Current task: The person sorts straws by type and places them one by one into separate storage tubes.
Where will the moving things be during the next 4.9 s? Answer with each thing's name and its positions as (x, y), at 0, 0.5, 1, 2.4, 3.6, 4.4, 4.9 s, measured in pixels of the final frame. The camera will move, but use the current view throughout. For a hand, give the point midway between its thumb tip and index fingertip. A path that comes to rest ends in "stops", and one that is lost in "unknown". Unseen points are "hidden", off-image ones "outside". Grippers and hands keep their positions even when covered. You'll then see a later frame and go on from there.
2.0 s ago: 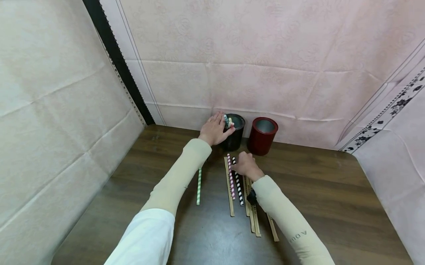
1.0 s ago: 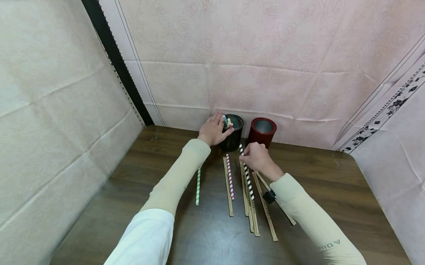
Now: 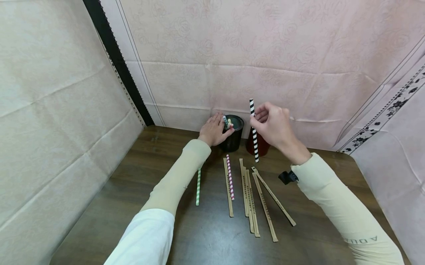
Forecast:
black and white striped straw: (254, 132) (251, 108) (242, 105) (224, 117) stops
right hand: (252, 116) (250, 96) (243, 94) (242, 123) (231, 158) (229, 167) (228, 165)

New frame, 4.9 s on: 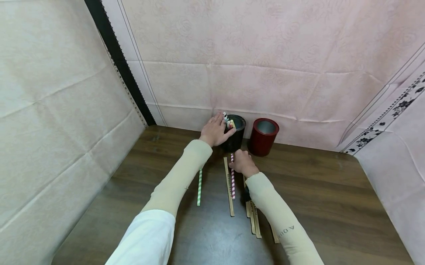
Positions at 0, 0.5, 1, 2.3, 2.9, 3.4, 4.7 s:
pink and white striped straw: (233, 177) (234, 177) (236, 178) (252, 162) (253, 128) (247, 111) (237, 123)
right hand: (230, 165) (230, 164) (232, 165) (248, 147) (251, 116) (245, 100) (239, 104)

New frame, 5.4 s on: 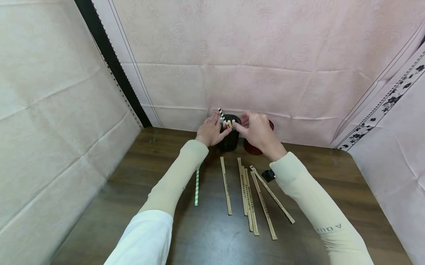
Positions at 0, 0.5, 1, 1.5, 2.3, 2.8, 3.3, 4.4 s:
green and white striped straw: (197, 183) (197, 183) (197, 183) (197, 183) (200, 181) (212, 178) (232, 174) (241, 97)
right hand: (235, 121) (224, 141) (210, 161) (200, 173) (198, 175) (209, 175) (229, 170) (240, 98)

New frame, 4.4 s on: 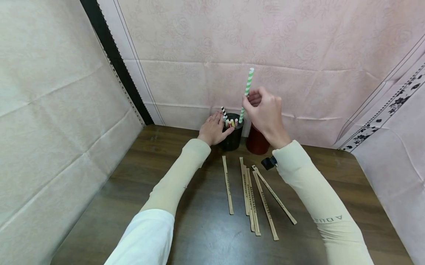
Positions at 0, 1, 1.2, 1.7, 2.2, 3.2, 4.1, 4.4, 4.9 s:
right hand: (244, 96) (241, 103) (247, 103) (263, 112) (268, 118) unknown

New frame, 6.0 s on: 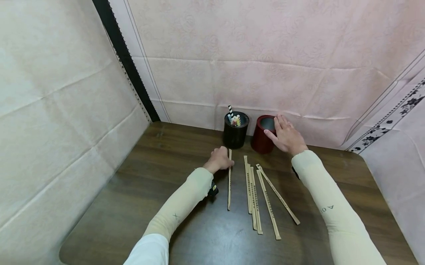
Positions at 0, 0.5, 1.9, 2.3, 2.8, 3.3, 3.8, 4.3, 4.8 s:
brown paper-wrapped straw: (230, 180) (228, 172) (252, 102) (260, 105) (272, 126) stops
left hand: (229, 162) (229, 155) (250, 93) (258, 94) (265, 102) (254, 121) (244, 150) (240, 166) (242, 168)

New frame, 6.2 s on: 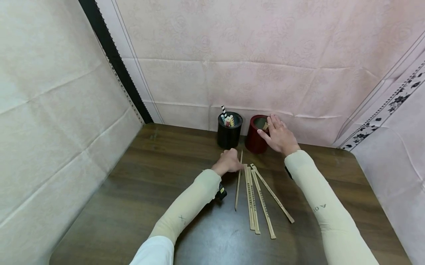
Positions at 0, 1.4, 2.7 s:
brown paper-wrapped straw: (238, 180) (249, 122) (260, 124)
left hand: (240, 166) (249, 113) (245, 126)

